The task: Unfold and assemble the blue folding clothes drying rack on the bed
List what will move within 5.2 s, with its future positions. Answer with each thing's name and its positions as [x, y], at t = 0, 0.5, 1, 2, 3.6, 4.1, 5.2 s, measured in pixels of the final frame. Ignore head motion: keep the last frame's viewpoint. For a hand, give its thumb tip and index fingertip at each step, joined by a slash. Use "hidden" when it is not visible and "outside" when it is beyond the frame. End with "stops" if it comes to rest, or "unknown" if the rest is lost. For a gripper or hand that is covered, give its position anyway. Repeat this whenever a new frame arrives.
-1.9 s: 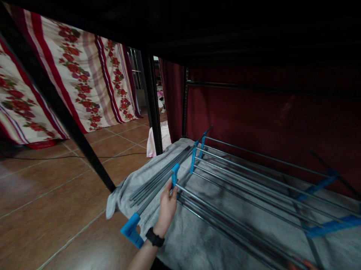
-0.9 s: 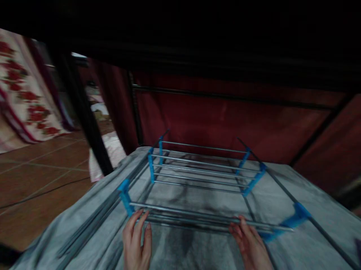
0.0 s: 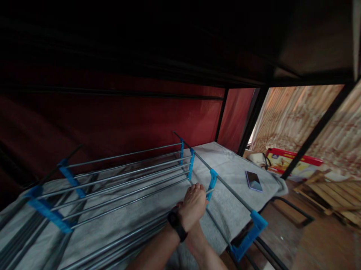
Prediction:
metal drying rack with blue brackets: [138, 199] [144, 192] [144, 191] [143, 193] [139, 199] [141, 207] [137, 205]
left hand: [206, 202]/[205, 190] [212, 194]/[211, 190] [209, 191]/[211, 187] [207, 192]/[209, 189] [191, 238]/[206, 226] outside outside

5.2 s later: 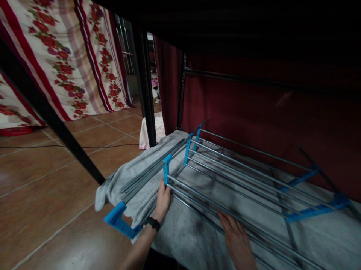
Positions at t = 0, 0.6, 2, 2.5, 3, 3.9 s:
metal drying rack with blue brackets: [231, 187] [231, 188] [226, 183] [227, 181] [226, 179] [225, 179]
left hand: [170, 184]/[172, 179] [170, 183]/[171, 180] [216, 223]/[223, 222] stops
right hand: [231, 231]/[217, 214] [231, 229]/[216, 214] outside outside unknown

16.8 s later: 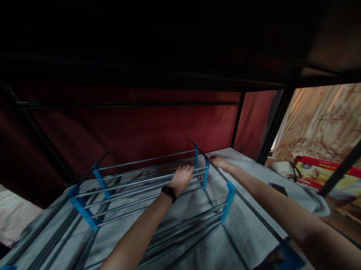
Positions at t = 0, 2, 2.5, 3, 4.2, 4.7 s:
metal drying rack with blue brackets: [158, 202] [158, 195] [158, 198] [158, 205] [155, 205] [156, 207]
left hand: [193, 175]/[194, 169] [201, 166]/[201, 169] [199, 169]/[198, 163] [172, 177]/[169, 178] [162, 178]/[160, 177] [160, 178]/[161, 175]

